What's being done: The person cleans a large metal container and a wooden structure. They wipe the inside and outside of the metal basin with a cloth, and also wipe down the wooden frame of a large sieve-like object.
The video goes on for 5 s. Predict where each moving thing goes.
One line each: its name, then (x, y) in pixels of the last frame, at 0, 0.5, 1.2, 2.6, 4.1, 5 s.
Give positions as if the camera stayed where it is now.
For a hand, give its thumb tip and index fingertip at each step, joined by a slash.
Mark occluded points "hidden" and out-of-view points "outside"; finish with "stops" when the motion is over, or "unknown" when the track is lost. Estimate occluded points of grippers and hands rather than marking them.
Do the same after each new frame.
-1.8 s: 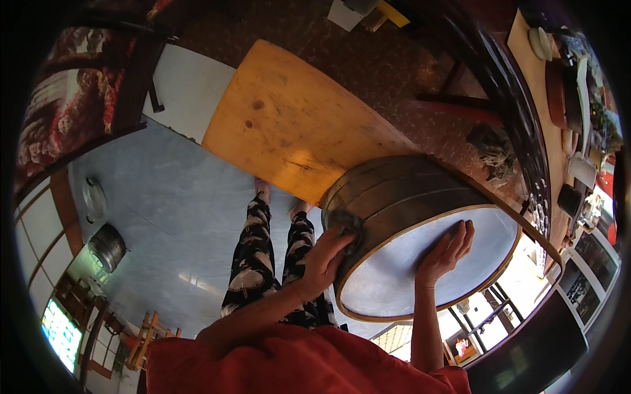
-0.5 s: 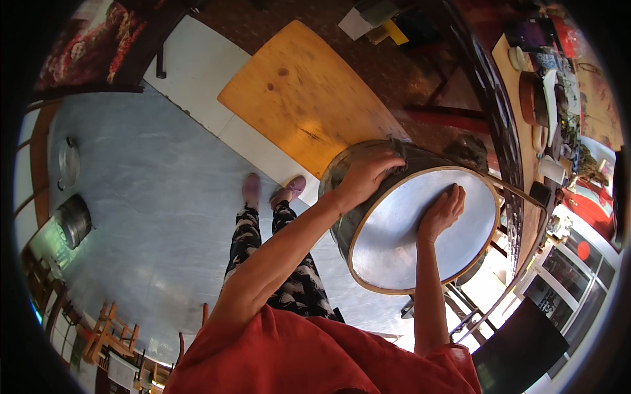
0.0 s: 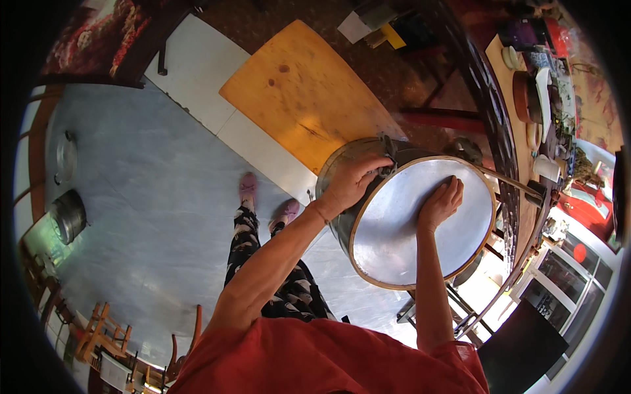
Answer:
grey spotted cloth: (387, 158) (403, 161) (356, 185) (311, 197) (439, 333) (438, 253)
left hand: (375, 177)/(387, 165) (400, 163)/(413, 152) (360, 206)/(365, 188) (315, 206)/(314, 196) (445, 331)/(451, 325) (440, 238)/(431, 238)
right hand: (444, 184)/(453, 176) (446, 186)/(456, 178) (449, 190)/(458, 181) (444, 186)/(454, 177) (444, 326)/(447, 321) (445, 254)/(444, 252)

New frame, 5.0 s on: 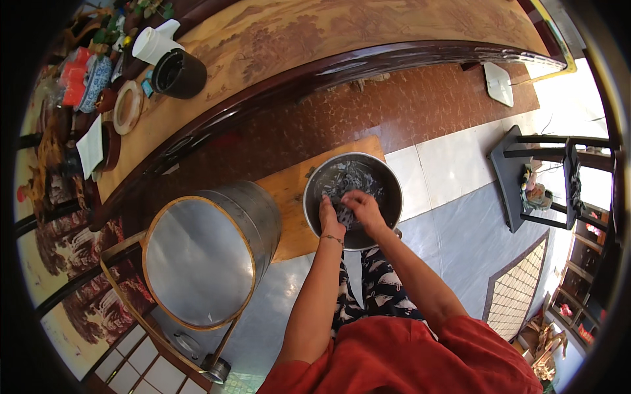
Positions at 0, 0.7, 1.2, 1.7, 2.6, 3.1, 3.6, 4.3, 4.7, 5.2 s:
grey spotted cloth: (346, 205) (354, 209) (345, 230) (356, 213) (355, 211) (338, 218) (332, 216) (331, 211) (358, 204) (371, 201)
left hand: (323, 194)/(330, 196) (336, 196)/(335, 199) (331, 209)/(344, 205) (325, 198)/(336, 201) (331, 196)/(342, 199) (317, 204)/(331, 203) (317, 200)/(334, 199) (327, 209)/(338, 200) (350, 201)/(353, 200) (355, 192)/(369, 181)
right hand: (344, 202)/(343, 200) (362, 185)/(366, 185) (332, 219)/(334, 218) (368, 190)/(360, 188) (359, 193)/(358, 188) (338, 212)/(335, 205) (340, 209)/(342, 203) (328, 225)/(319, 219) (362, 201)/(360, 190) (372, 203)/(366, 187)

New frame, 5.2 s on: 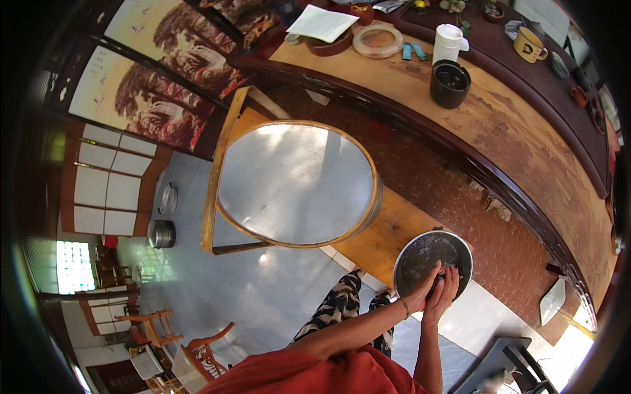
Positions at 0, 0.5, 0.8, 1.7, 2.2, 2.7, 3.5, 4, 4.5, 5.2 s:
grey spotted cloth: (440, 279) (443, 304) (458, 297) (477, 313) (468, 298) (459, 301) (424, 295) (425, 285) (217, 220) (246, 142)
left hand: (439, 263)/(448, 266) (450, 272)/(454, 283) (459, 275)/(467, 285) (488, 280)/(487, 290) (473, 274)/(477, 279) (464, 273)/(467, 280) (418, 277)/(420, 281) (293, 263)/(294, 249) (241, 219)/(243, 209) (253, 226)/(252, 220)
right hand: (442, 280)/(448, 268) (444, 294)/(447, 287) (466, 288)/(462, 291) (472, 306)/(478, 297) (464, 292)/(467, 286) (453, 293)/(457, 287) (447, 281)/(434, 272) (444, 273)/(435, 269) (223, 224)/(215, 205) (249, 158)/(240, 147)

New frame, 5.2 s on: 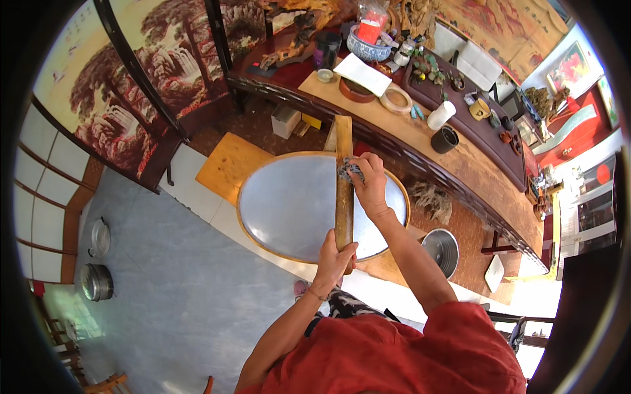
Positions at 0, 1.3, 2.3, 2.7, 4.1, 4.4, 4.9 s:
grey spotted cloth: (351, 169) (333, 206) (337, 200) (344, 168) (329, 211) (332, 192) (336, 223)
left hand: (354, 244)/(344, 241) (346, 250)/(338, 246) (349, 248)/(341, 245) (353, 246)/(345, 242) (354, 242)/(344, 240) (354, 242)/(345, 238) (352, 258)/(344, 246)
right hand: (348, 184)/(348, 174) (335, 213)/(329, 208) (345, 211)/(339, 203) (347, 181)/(344, 170) (338, 207)/(333, 207) (341, 200)/(333, 198) (344, 232)/(336, 225)

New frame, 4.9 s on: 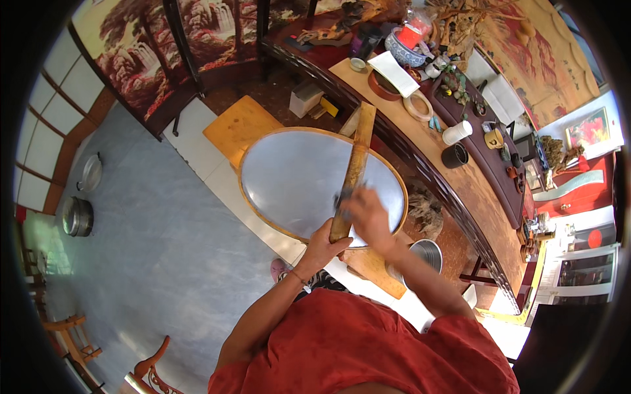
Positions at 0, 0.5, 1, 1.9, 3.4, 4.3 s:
grey spotted cloth: (345, 202) (335, 229) (369, 130) (348, 173) (344, 199) (351, 149)
left hand: (350, 241)/(345, 228) (347, 241)/(343, 230) (339, 238)/(335, 227) (340, 238)/(336, 227) (337, 241)/(333, 231) (347, 241)/(342, 232)
right hand: (350, 213)/(345, 203) (347, 225)/(340, 218) (368, 123)/(369, 122) (355, 173)/(357, 160) (349, 204)/(353, 190) (356, 153)/(355, 148)

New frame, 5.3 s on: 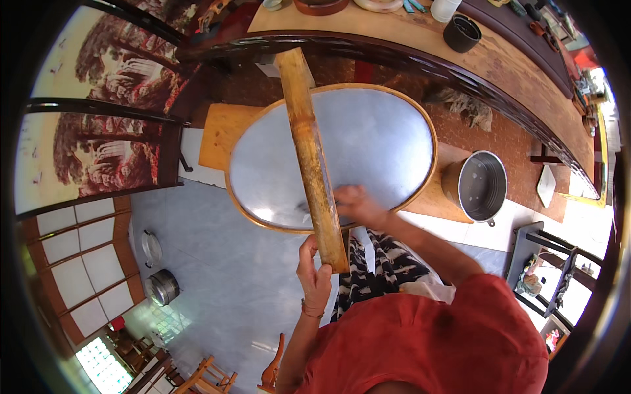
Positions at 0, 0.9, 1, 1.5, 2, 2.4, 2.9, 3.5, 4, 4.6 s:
grey spotted cloth: (323, 208) (357, 184) (384, 169) (375, 161) (367, 146) (397, 140) (424, 103) (383, 156) (398, 118) (409, 69)
left hand: (330, 258)/(327, 235) (330, 243)/(314, 214) (333, 236)/(306, 206) (336, 235)/(304, 214) (348, 231)/(318, 208) (358, 218)/(328, 195) (355, 215)/(327, 190) (342, 221)/(317, 197) stops
right hand: (350, 205)/(338, 198) (361, 193)/(354, 185) (389, 174)/(383, 163) (377, 162)/(372, 154) (372, 151)/(363, 144) (407, 116)/(403, 109) (420, 85)/(412, 87) (385, 133)/(383, 124) (414, 76)/(409, 68) outside

